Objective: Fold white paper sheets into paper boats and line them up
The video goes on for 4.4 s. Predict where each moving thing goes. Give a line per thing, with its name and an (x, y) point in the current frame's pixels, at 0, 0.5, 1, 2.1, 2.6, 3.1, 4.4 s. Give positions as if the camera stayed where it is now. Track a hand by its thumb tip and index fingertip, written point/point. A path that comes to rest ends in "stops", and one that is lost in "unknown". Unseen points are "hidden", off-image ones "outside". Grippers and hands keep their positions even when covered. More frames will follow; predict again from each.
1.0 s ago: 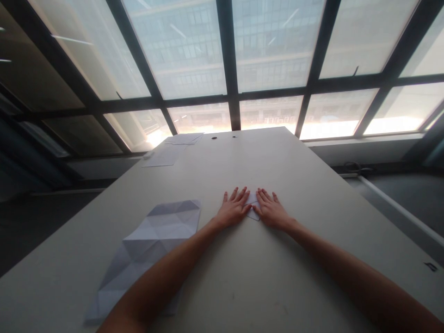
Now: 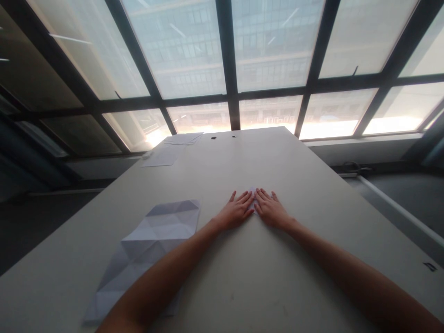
left hand: (254, 210)/(257, 195) (249, 205)/(245, 192) (253, 208)/(254, 195) (251, 210)/(251, 194) stops

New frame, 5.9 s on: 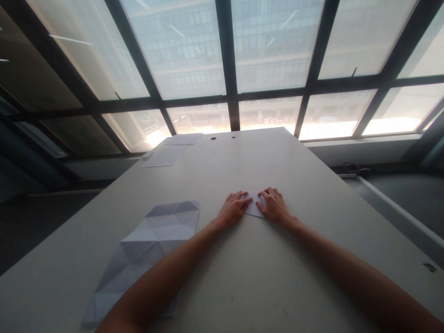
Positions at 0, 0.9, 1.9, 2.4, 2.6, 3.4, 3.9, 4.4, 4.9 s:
white folded paper boat: (254, 205) (255, 205) (250, 201) (249, 196) (252, 196) (252, 197) (254, 201) stops
left hand: (248, 204)/(253, 199) (250, 207)/(251, 196) (245, 194)/(243, 194) (244, 193)/(244, 195) (246, 195)/(246, 196) (246, 197)/(249, 193) (253, 208)/(256, 196) (254, 209)/(252, 194) unknown

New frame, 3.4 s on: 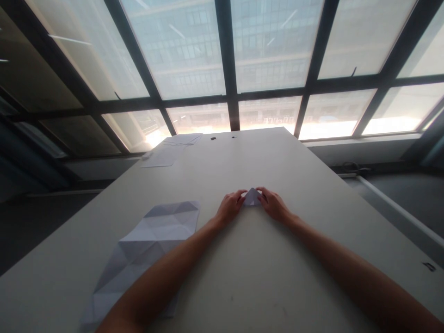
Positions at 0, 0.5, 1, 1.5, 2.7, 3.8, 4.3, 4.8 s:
left hand: (245, 197)/(249, 193) (252, 208)/(255, 196) (253, 209)/(252, 194) unknown
right hand: (260, 197)/(254, 190) (259, 202)/(250, 198) (254, 204)/(256, 192) (264, 198)/(262, 189) (255, 202)/(260, 191) (251, 208)/(248, 195) unknown

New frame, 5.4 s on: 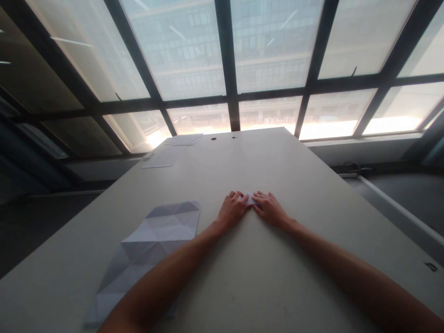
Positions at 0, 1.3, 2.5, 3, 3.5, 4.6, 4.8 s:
white folded paper boat: (251, 199) (254, 198) (249, 200) (251, 208) (252, 210) (247, 198) (247, 198)
left hand: (251, 205)/(250, 198) (247, 197)/(251, 196) (246, 194)/(247, 192) (253, 205)/(253, 201) (254, 200)/(250, 207) (248, 195)/(249, 197) (244, 191)/(247, 197)
right hand: (254, 207)/(249, 197) (260, 201)/(259, 185) (259, 202)/(248, 195) (252, 201)/(251, 196) (253, 200)/(251, 194) (250, 207)/(251, 207) (250, 207)/(253, 210)

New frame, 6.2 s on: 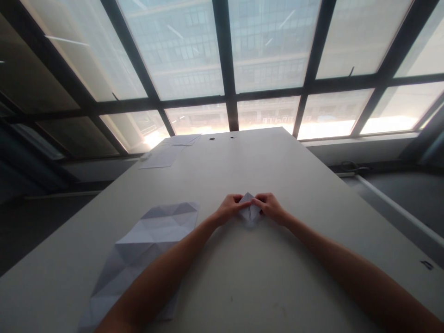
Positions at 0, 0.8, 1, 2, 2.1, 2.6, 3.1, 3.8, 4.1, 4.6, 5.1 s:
white folded paper boat: (249, 208) (250, 212) (250, 211) (247, 204) (246, 204) (246, 195) (245, 194) (240, 193) (248, 202) (250, 205) (250, 208)
left hand: (253, 202)/(251, 206) (251, 199)/(249, 209) (251, 198)/(248, 209) (244, 192)/(245, 201) (242, 190)/(245, 196) (228, 184)/(229, 189) (231, 185)/(229, 187) (241, 193)/(239, 189) (249, 201)/(249, 198) (250, 202)/(249, 200) (250, 201)/(249, 202)
right hand: (251, 200)/(254, 207) (251, 199)/(256, 207) (252, 199)/(258, 207) (254, 196)/(259, 207) (255, 195)/(259, 206) (264, 186)/(263, 197) (263, 187)/(262, 191) (249, 203)/(250, 205) (249, 203)/(256, 210) stops

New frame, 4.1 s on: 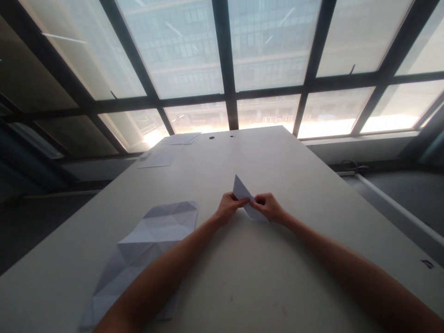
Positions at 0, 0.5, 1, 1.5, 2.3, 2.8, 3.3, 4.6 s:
white folded paper boat: (248, 201) (250, 204) (250, 207) (252, 212) (248, 200) (245, 195) (234, 189) (250, 210)
left hand: (250, 200)/(249, 197) (250, 201)/(249, 199) (250, 200)/(249, 201) (244, 191)/(245, 192) (245, 195)/(247, 197) (246, 198)/(248, 197) (236, 187)/(234, 186) (235, 185)/(235, 187)
right hand: (250, 202)/(256, 209) (250, 203)/(258, 211) (250, 203)/(258, 211) (251, 209)/(261, 213) (248, 208)/(257, 213) (248, 206)/(250, 211) (251, 197)/(254, 206) (253, 212)/(260, 214)

